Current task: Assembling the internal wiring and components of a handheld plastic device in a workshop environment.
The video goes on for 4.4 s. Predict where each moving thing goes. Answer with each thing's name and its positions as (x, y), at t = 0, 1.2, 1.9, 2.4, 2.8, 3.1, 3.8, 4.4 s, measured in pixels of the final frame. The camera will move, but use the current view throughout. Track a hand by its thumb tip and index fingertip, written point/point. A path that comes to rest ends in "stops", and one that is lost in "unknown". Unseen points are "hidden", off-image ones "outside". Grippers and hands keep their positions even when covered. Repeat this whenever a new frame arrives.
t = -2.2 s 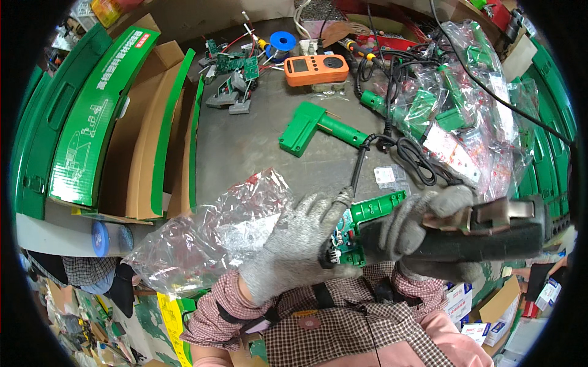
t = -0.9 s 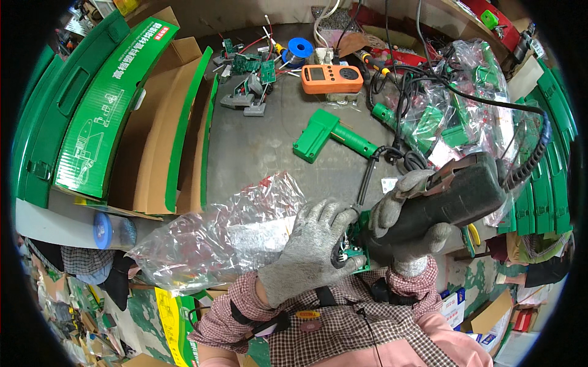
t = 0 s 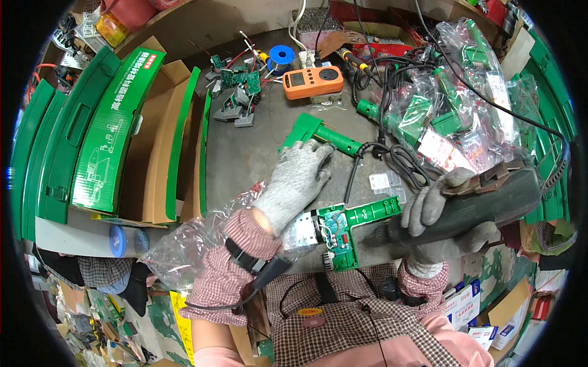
black electric screwdriver: (464, 209) (388, 250) (401, 242) (414, 238) (399, 257) (402, 255) (503, 210) (498, 190)
open green pipe welder with bagged heating plate: (326, 231) (339, 242) (341, 239) (341, 240) (341, 240) (339, 240) (328, 229) (321, 223)
left hand: (326, 174)/(327, 160) (332, 272)/(334, 221) (334, 267)/(336, 222) (332, 269)/(335, 224) (332, 267)/(336, 224) (331, 266)/(336, 222) (322, 267)/(324, 210) (324, 259)/(319, 241)
right hand: (494, 243)/(452, 164) (365, 291)/(345, 211) (412, 298)/(375, 213) (410, 291)/(378, 210) (387, 308)/(364, 229) (375, 266)/(350, 220) (495, 220)/(502, 205) (501, 173)/(491, 182)

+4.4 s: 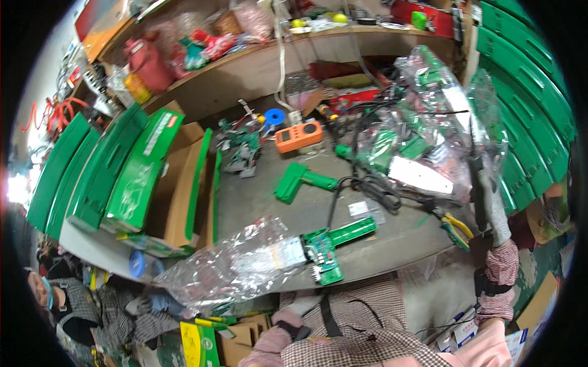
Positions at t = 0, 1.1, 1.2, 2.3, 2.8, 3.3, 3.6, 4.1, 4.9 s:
black electric screwdriver: (481, 191) (456, 184) stops
left hand: (327, 293)/(323, 279) (337, 298)/(330, 290) (336, 298)/(330, 291) (325, 280)/(320, 274) (323, 305)/(320, 299) (314, 318)/(309, 313) (309, 321)/(305, 316) (309, 320)/(306, 317) (311, 323)/(307, 321)
right hand: (476, 173)/(472, 186) (336, 310)/(337, 277) (333, 311)/(335, 278) (304, 310)/(302, 282) (322, 316)/(319, 290) (322, 322)/(312, 307) (321, 327)/(310, 309) stops

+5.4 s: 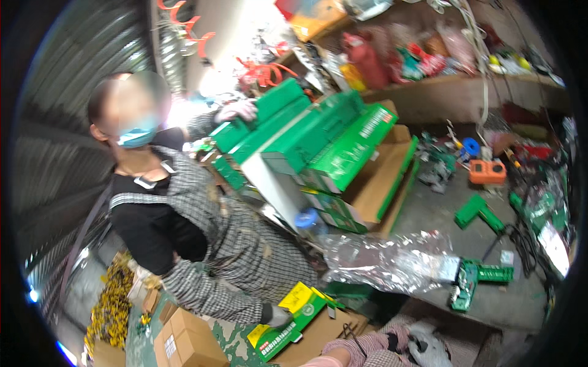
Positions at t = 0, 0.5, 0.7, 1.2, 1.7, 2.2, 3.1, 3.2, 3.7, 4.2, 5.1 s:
left hand: (400, 339)/(398, 337) (406, 338)/(404, 334) (406, 341)/(406, 337) (424, 319)/(425, 314) (325, 266)/(319, 248) (415, 333)/(414, 330) (423, 323)/(419, 315) (427, 321)/(423, 313) (418, 319)/(415, 310) (398, 345)/(398, 332) (451, 311)/(466, 259)
right hand: (410, 350)/(412, 333) (410, 344)/(410, 332) (410, 346)/(409, 333) (412, 348)/(414, 336) (406, 350)/(409, 337) (403, 356)/(403, 347) (397, 340)/(397, 335) (398, 338)/(399, 334) (406, 336)/(404, 326) (402, 353)/(404, 339) (489, 262)/(482, 241)

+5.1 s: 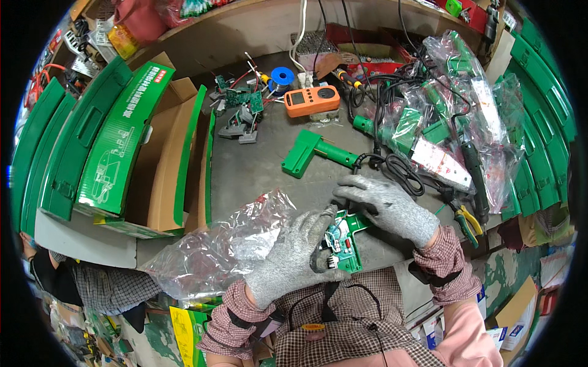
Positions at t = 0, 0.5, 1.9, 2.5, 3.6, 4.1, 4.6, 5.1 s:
open green pipe welder with bagged heating plate: (336, 234) (336, 232) (335, 234) (338, 231) (334, 234) (324, 237) (325, 234) (329, 233)
green circuit board with heat sink and sensor lead: (343, 241) (343, 241) (343, 241) (343, 241) (343, 241) (340, 244) (351, 247) (391, 227)
left hand: (345, 279)/(329, 215) (338, 282)/(330, 213) (344, 284)/(329, 213) (327, 256)/(346, 222) (326, 259)/(344, 237) (332, 288)/(331, 256) (336, 292)/(334, 262) (315, 273)/(300, 224)
right hand: (362, 205)/(342, 186) (373, 216)/(363, 204) (356, 237)/(349, 228) (371, 213)/(363, 184) (359, 234)/(351, 211) (359, 271)/(351, 219) (366, 266)/(353, 215) (393, 231)/(390, 217)

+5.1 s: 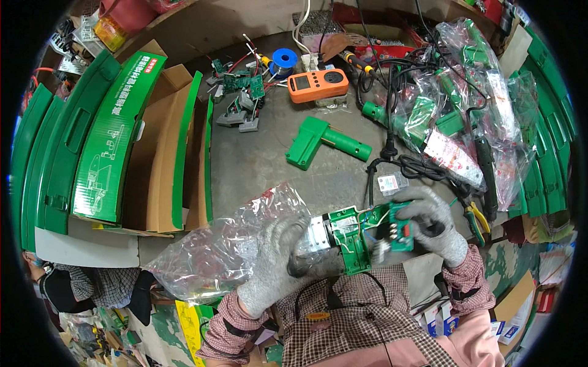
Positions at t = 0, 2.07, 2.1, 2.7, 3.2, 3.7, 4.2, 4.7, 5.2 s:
open green pipe welder with bagged heating plate: (335, 231) (347, 267) (347, 267) (347, 267) (347, 267) (347, 267) (347, 267) (347, 231) (348, 230)
green circuit board with heat sink and sensor lead: (401, 227) (372, 245) (373, 244) (376, 280) (370, 255) (357, 255) (344, 226) (242, 171) (242, 171)
left hand: (321, 270)/(305, 222) (301, 281)/(302, 259) (304, 278)/(307, 260) (327, 279)/(323, 256) (317, 261)/(322, 230) (344, 260)/(327, 237) (261, 241)/(238, 205) (302, 255)/(289, 224) (317, 261)/(305, 222)
right hand: (402, 231)/(400, 216) (365, 264)/(366, 253) (366, 263)/(366, 252) (375, 286)/(385, 285) (400, 286)/(389, 231) (349, 271)/(342, 241) (335, 237)/(316, 204) (230, 151)/(228, 150) (261, 85)/(270, 80)

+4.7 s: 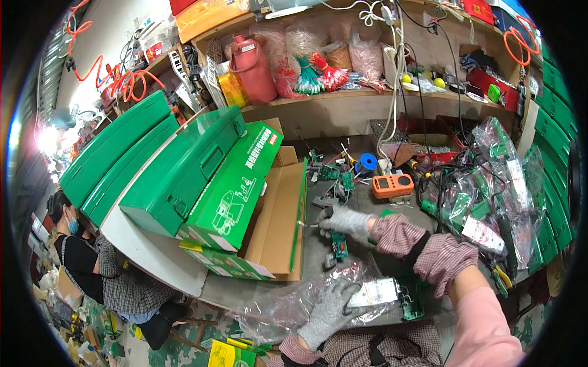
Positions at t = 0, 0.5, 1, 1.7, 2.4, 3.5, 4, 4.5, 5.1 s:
green circuit board with gray part and red lead: (342, 188) (340, 186) (349, 203) (439, 276) (450, 282) (465, 283) (438, 292) (436, 291) (431, 287)
left hand: (364, 311)/(357, 287) (378, 312)/(372, 284) (341, 265)/(357, 226) (433, 277)/(425, 272) (414, 250)/(412, 241) (402, 299)/(429, 274) (397, 282)/(400, 240) (399, 297)/(412, 266) (387, 274)/(376, 248)
right hand: (320, 226)/(316, 225) (342, 180)/(348, 177) (354, 217)/(349, 205) (439, 281)/(434, 269) (446, 277)/(443, 267) (459, 276)/(460, 269) (431, 289)/(430, 283) (431, 292)/(427, 281) (424, 289)/(419, 275)

